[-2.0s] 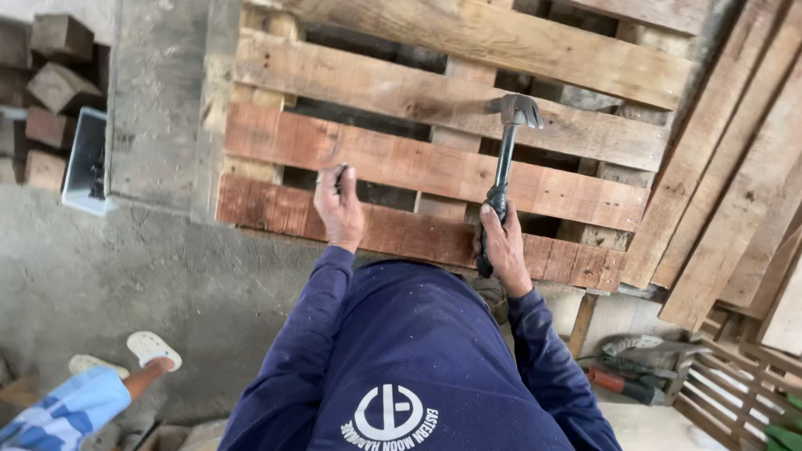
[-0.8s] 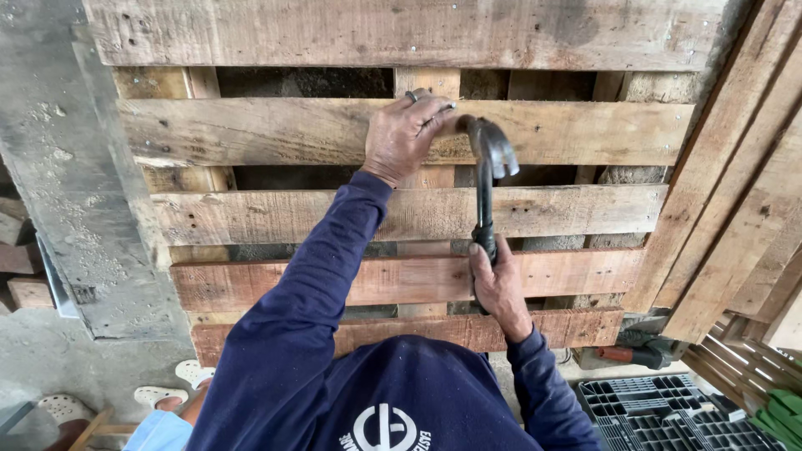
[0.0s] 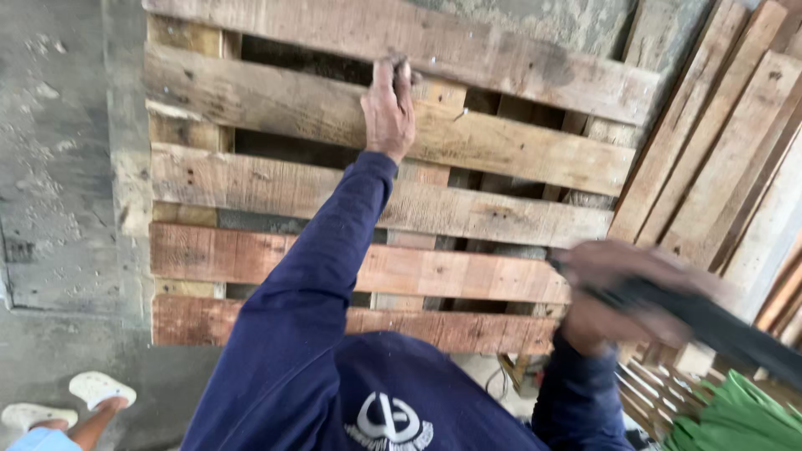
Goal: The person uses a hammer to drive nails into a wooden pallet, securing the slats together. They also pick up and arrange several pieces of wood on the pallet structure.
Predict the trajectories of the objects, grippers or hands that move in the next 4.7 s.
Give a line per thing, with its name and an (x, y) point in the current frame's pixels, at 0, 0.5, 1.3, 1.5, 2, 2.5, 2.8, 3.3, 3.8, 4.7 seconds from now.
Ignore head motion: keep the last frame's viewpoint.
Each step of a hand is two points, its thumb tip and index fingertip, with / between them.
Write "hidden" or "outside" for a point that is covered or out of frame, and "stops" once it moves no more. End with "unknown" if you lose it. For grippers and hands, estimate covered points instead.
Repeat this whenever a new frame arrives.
claw hammer with black grip: (733, 336) (748, 301) (652, 209) (758, 301) (543, 182) (480, 195) (483, 196) (712, 326) (773, 342) (656, 261)
bunch of dark nails: (399, 78) (378, 76) (379, 77) (374, 79) (374, 99) (398, 134) (405, 135) (370, 83) (351, 69) (344, 64)
left hand: (404, 69)/(405, 60) (382, 69)/(376, 58) (388, 71)/(385, 71) (382, 73)/(374, 66) (364, 69)/(365, 75) (417, 120)/(414, 118) (419, 129)/(416, 119) (377, 69)/(375, 55) (366, 53)/(347, 51) (355, 53)/(352, 52)
right hand: (632, 313)/(635, 260) (661, 301)/(628, 252) (613, 251)/(629, 235) (567, 231)/(560, 214) (490, 223)/(494, 212) (463, 244)/(468, 241) (474, 248)/(473, 246) (628, 334)/(608, 275) (521, 235)/(518, 232) (634, 308)/(590, 262)

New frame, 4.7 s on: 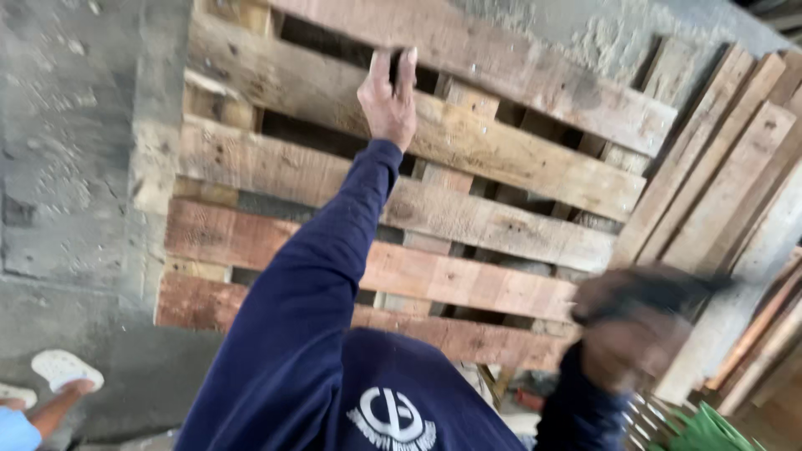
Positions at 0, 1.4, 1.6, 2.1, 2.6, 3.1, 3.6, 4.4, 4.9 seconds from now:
claw hammer with black grip: (683, 291) (483, 276) (485, 283) (479, 282) (476, 279) (473, 281) (473, 274) (687, 397) (727, 409)
bunch of dark nails: (395, 66) (424, 252) (423, 254) (430, 264) (419, 186) (427, 191) (430, 195) (408, 170) (396, 156)
left hand: (409, 58)/(404, 56) (432, 230)/(427, 231) (435, 230)/(430, 234) (439, 238)/(439, 239) (442, 190)/(438, 183) (449, 194)/(445, 183) (448, 198)/(445, 189) (426, 163)/(424, 154) (404, 148)/(402, 145)
right hand: (658, 332)/(617, 286) (468, 324)/(469, 320) (466, 329)/(467, 327) (465, 323)/(464, 322) (466, 323)/(471, 320) (463, 319)/(463, 315) (464, 311)/(460, 308) (601, 404)/(580, 358) (691, 405)/(658, 362)

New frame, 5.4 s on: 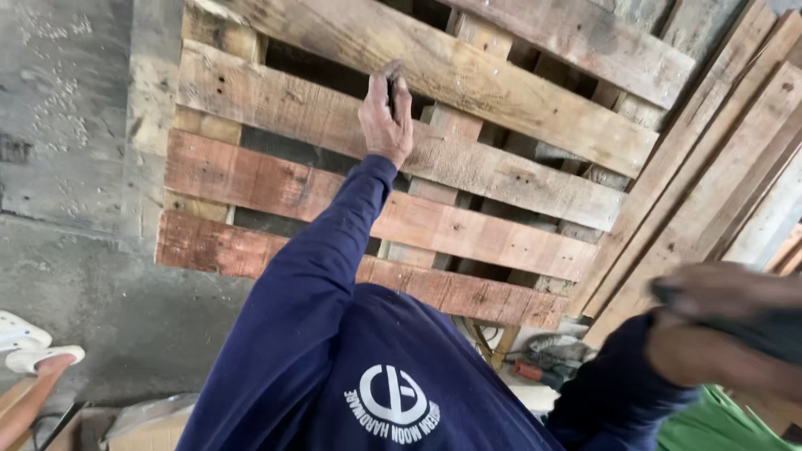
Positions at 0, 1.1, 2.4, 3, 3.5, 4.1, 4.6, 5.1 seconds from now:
claw hammer with black grip: (758, 332) (521, 234) (702, 373) (729, 434) (718, 415) (522, 230) (474, 286) (482, 311)
bunch of dark nails: (392, 94) (453, 149) (428, 103) (421, 99) (420, 108) (412, 132) (401, 244) (394, 244)
left hand: (396, 82)/(397, 67) (471, 161)/(469, 158) (441, 96)/(440, 84) (431, 85)/(430, 72) (438, 95)/(437, 91) (410, 104)/(421, 98) (403, 217)/(409, 219) (416, 243)/(411, 234)
right hand: (674, 296)/(666, 290) (482, 275)/(484, 276) (593, 319)/(585, 296) (532, 287)/(525, 282) (523, 294)/(514, 293) (497, 292)/(490, 291) (452, 339)/(448, 339) (462, 358)/(454, 352)

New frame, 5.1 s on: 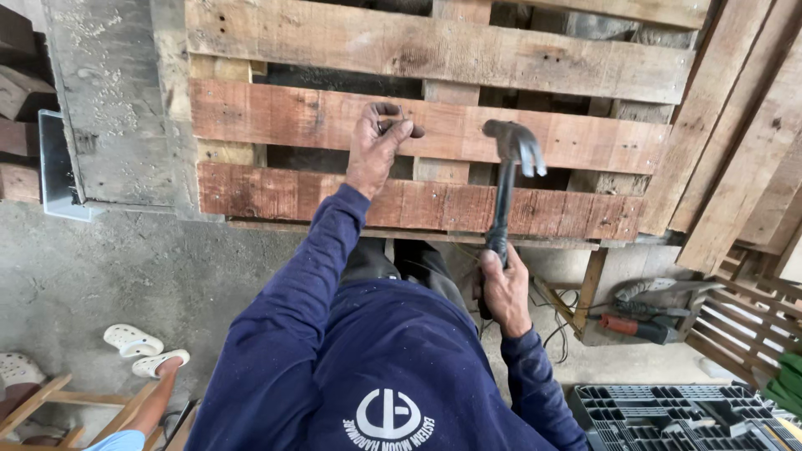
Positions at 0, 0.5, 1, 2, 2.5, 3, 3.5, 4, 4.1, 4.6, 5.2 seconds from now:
claw hammer with black grip: (504, 200) (492, 194) (469, 193) (474, 188) (578, 172) (611, 214) (630, 183) (510, 150) (561, 171) (494, 163) (459, 180)
bunch of dark nails: (386, 127) (408, 113) (415, 111) (433, 104) (420, 88) (380, 63) (375, 63) (370, 67) (377, 72) (378, 100) (395, 112)
left hand: (408, 120)/(402, 114) (424, 108)/(419, 102) (427, 111)/(425, 103) (442, 103)/(443, 97) (433, 81)/(435, 77) (395, 52)/(388, 62) (383, 51)/(381, 62) (378, 52)/(384, 70) (368, 51)/(383, 72) (395, 97)/(398, 91) (412, 108)/(407, 96)
right hand: (488, 253)/(483, 256) (482, 248)/(483, 253) (465, 243)/(465, 249) (461, 238)/(459, 246) (532, 245)/(512, 234) (568, 226)/(558, 228) (529, 212)/(527, 209) (490, 218)/(491, 217) (504, 227)/(507, 219) (469, 221)/(472, 218) (445, 224)/(455, 224)

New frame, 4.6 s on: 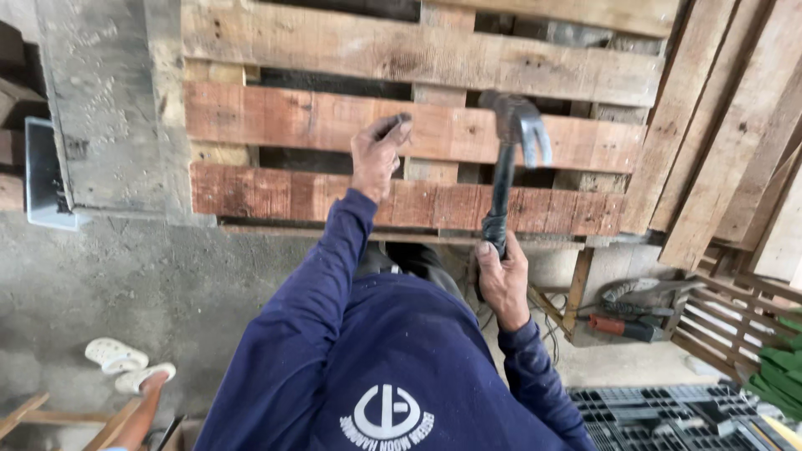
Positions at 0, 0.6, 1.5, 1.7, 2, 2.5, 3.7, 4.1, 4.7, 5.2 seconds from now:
claw hammer with black grip: (503, 185) (467, 202) (689, 315) (477, 212) (724, 270) (689, 282) (463, 204) (468, 216) (658, 246) (694, 186)
bunch of dark nails: (388, 127) (404, 137) (331, 87) (328, 87) (326, 82) (332, 79) (308, 182) (388, 254) (424, 284) (488, 284)
left hand: (406, 123)/(407, 118) (420, 134)/(416, 122) (337, 77)/(330, 74) (336, 77)/(329, 77) (335, 73)/(328, 72) (337, 70)/(329, 66) (298, 155)/(312, 159) (387, 229)/(395, 240) (426, 260)/(434, 259) (492, 261)/(499, 265)
right hand: (481, 241)/(481, 238) (457, 244)/(465, 244) (651, 313)/(605, 265) (466, 251)/(466, 246) (587, 288)/(565, 263) (707, 319)/(633, 264) (441, 237)/(443, 246) (444, 243)/(450, 246) (597, 275)/(593, 280) (636, 221)/(675, 206)

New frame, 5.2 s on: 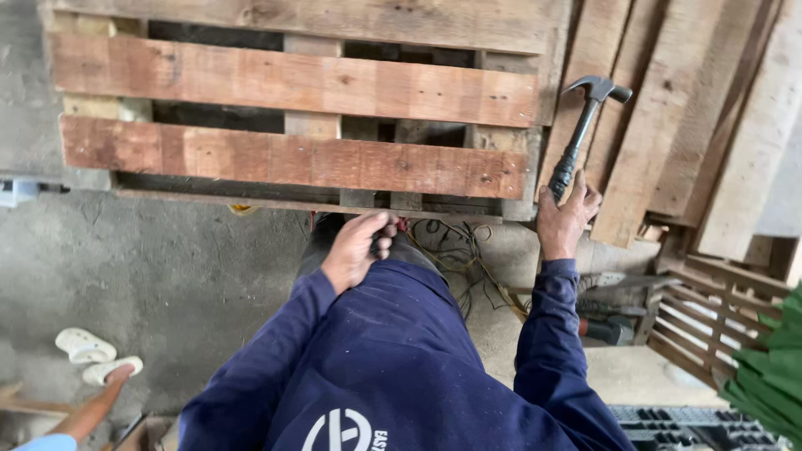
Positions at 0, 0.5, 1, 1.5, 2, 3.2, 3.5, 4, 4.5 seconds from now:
claw hammer with black grip: (578, 135) (552, 63) stops
wooden slatted pallet: (307, 69) (307, 69) (307, 69) (307, 69) (307, 69) outside outside outside outside
bunch of dark nails: (377, 241) (366, 240) (216, 201) (33, 165) hidden hidden hidden hidden hidden
left hand: (381, 216)/(391, 222) (356, 222)/(365, 217) (196, 188)/(205, 185) (17, 165)/(32, 164) (88, 160)/(102, 157) (214, 94)/(225, 102) (160, 107)/(143, 98) outside outside
right hand: (545, 187)/(583, 169) (347, 243)/(330, 225) (172, 208)/(156, 194) outside outside (429, 110)/(427, 116) (508, 161)/(563, 92) outside outside

